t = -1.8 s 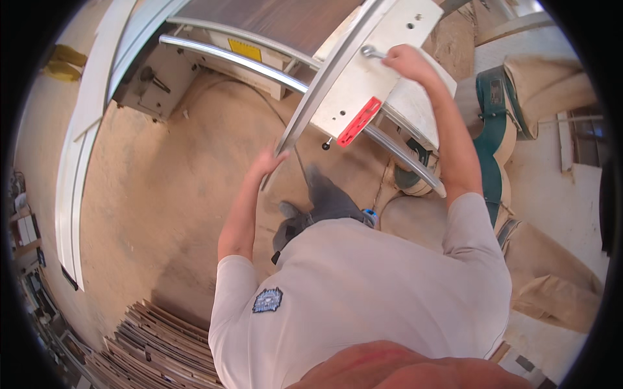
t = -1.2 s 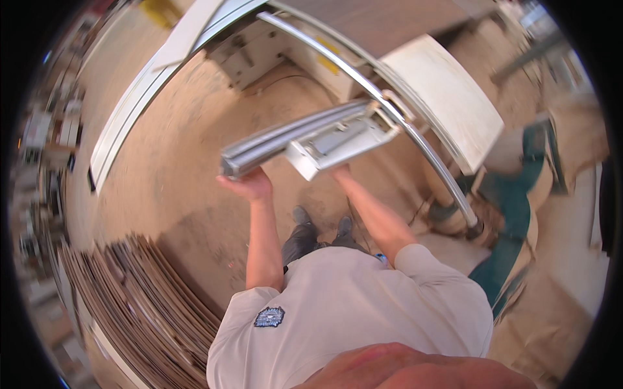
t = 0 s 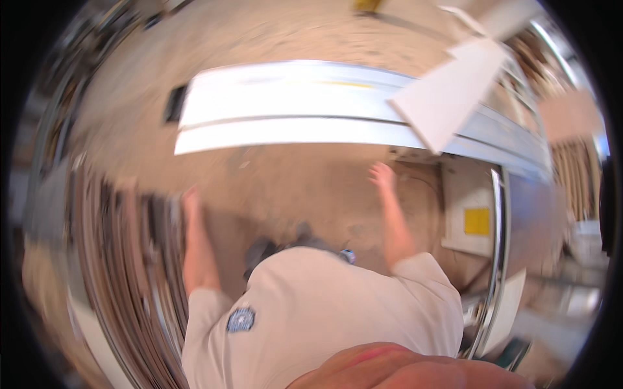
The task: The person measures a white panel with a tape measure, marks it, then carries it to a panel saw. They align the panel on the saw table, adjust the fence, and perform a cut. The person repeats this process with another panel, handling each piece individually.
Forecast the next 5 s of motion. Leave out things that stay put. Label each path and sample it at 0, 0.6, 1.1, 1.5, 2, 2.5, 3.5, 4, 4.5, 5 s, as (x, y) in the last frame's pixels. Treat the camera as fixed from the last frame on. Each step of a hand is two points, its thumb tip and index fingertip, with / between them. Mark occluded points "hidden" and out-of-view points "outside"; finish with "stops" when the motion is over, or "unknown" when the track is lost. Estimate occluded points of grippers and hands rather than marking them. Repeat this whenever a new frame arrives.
white notched panel: (453, 92) (453, 92) (453, 92) (453, 92) (453, 92) (453, 92) (453, 92) (455, 48) (456, 46) (481, 65)
aluminium sliding saw table: (360, 107) (346, 111) (332, 114) (333, 109) (362, 115) (361, 110) (486, 100) stops
left hand: (195, 188)/(198, 188) (188, 129)/(192, 138) (202, 130)/(200, 144) (208, 121)/(206, 122) (241, 145)/(250, 140) (225, 140)/(239, 146) (365, 36)/(362, 38) (425, 30)/(420, 35) (441, 35)/(439, 42) (466, 51)/(466, 59)
right hand: (381, 163)/(376, 164) (372, 145)/(370, 154) (388, 142)/(385, 149) (285, 82)/(289, 78) (282, 93)/(287, 98) (281, 96)/(282, 103) (357, 68)/(352, 69) (425, 63)/(420, 68) (415, 68)/(410, 74) (468, 116)/(461, 120)

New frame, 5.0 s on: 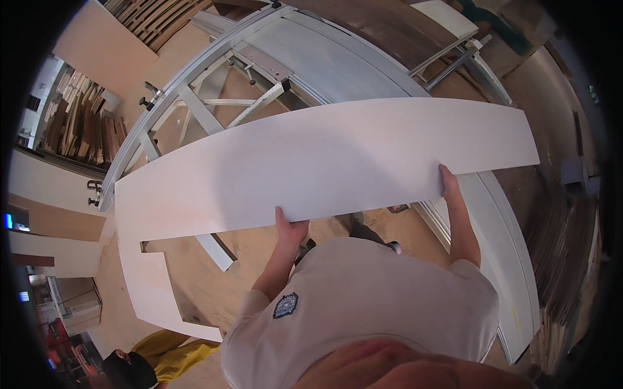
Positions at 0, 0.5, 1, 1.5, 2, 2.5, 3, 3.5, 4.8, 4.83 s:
white notched panel: (307, 165) (274, 96) (255, 124) (279, 102) (279, 102) hidden hidden hidden hidden hidden
left hand: (276, 205)/(290, 196) (292, 155)/(303, 164) (328, 176)/(328, 175) (360, 180)/(355, 177) (329, 219)/(325, 220) (439, 263)/(434, 261) outside outside (511, 382)/(511, 381) (512, 383)/(511, 382)
right hand: (440, 162)/(435, 166) (378, 77)/(383, 70) (358, 81)/(356, 71) (353, 84)/(356, 77) (440, 250)/(444, 242) (421, 344)/(420, 342) outside outside outside outside

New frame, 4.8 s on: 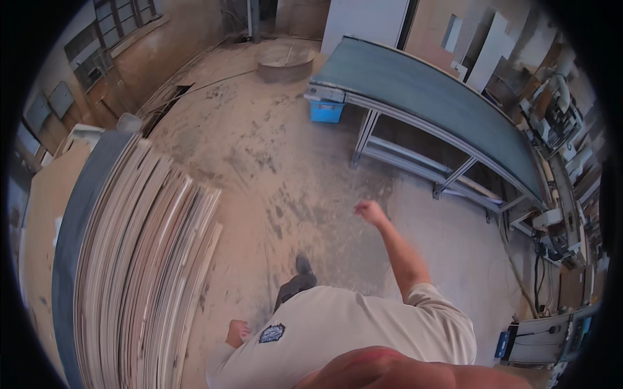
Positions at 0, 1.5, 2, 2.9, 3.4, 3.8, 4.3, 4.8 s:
left hand: (247, 318)/(247, 316) (178, 148)/(179, 151) (162, 144)/(163, 146) (111, 150)/(112, 149) (65, 127)/(65, 129) (64, 111)/(59, 112) (64, 113)/(60, 113) (74, 104)/(70, 108)
right hand: (361, 216)/(359, 214) (253, 93)/(253, 93) (129, 89)/(129, 91) (65, 101)/(64, 101) (68, 100)/(68, 100) (59, 105)/(59, 104) (57, 103)/(56, 103) (88, 125)/(88, 126)

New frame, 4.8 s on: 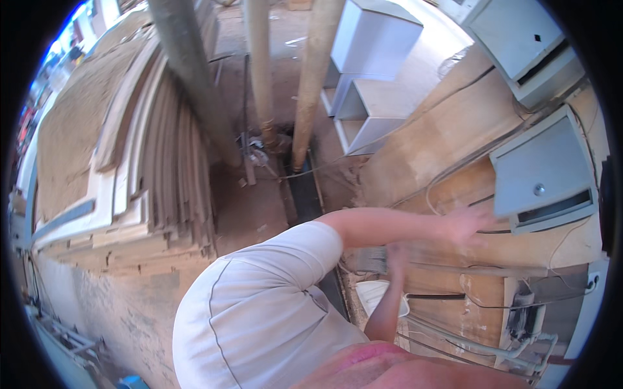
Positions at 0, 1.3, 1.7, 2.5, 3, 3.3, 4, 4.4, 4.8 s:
left hand: (479, 244)/(487, 220) (141, 367)/(143, 368) (108, 355)/(109, 354) (59, 284)/(60, 284) (38, 199)/(39, 199) (45, 181)/(46, 181) (56, 123)/(57, 123) (45, 97)/(42, 98) (63, 77)/(64, 77)
right hand: (394, 249)/(395, 246) (88, 327)/(90, 325) (59, 315)/(61, 314) (35, 232)/(36, 233) (60, 192)/(61, 192) (63, 163)/(64, 165) (69, 121)/(70, 122) (87, 91)/(87, 93) (96, 64)/(97, 64)

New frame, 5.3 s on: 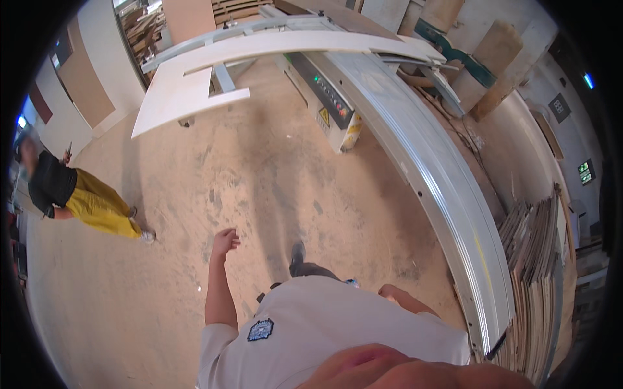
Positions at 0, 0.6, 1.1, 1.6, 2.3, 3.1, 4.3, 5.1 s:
white notched panel: (273, 44) (273, 44) (253, 33) (262, 34) (239, 45) (270, 50) stops
aluminium sliding saw table: (428, 156) (428, 156) (428, 156) (428, 156) (428, 156) (389, 105) (381, 130) (385, 116)
left hand: (233, 231)/(235, 229) (227, 136)/(231, 142) (221, 118)/(229, 122) (218, 126)/(222, 133) (237, 110)/(241, 119) (237, 98)/(230, 101) (328, 99)/(325, 100) (334, 109)/(336, 115)
right hand: (378, 297)/(378, 296) (351, 146)/(351, 147) (328, 81)/(327, 81) (305, 51)/(306, 49) (316, 53)/(318, 50) (352, 89)/(353, 84) (367, 89)/(367, 86) (368, 90)/(367, 84)

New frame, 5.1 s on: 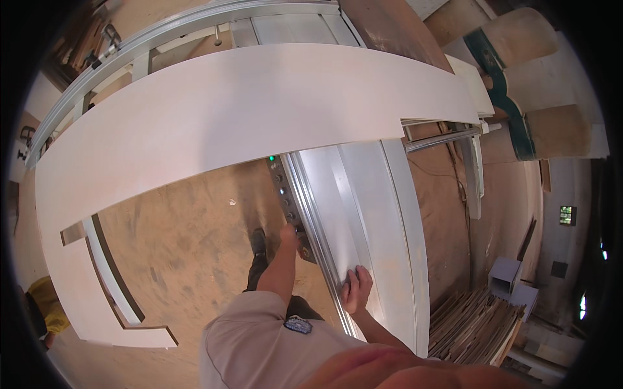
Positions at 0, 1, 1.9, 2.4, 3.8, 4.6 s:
white notched panel: (234, 112) (234, 112) (176, 119) (172, 119) (180, 127) (139, 125)
aluminium sliding saw table: (370, 229) (356, 180) (363, 210) (354, 196) (349, 135) (349, 135)
left hand: (295, 219)/(297, 223) (141, 284)/(127, 276) (131, 275)/(131, 274) (132, 276)/(132, 273) (128, 184)/(139, 179) (155, 332)/(163, 338)
right hand: (349, 284)/(352, 272) (323, 230)/(326, 217) (222, 150)/(207, 136) (226, 148)/(207, 134) (292, 109)/(294, 104) (294, 97)/(295, 92)

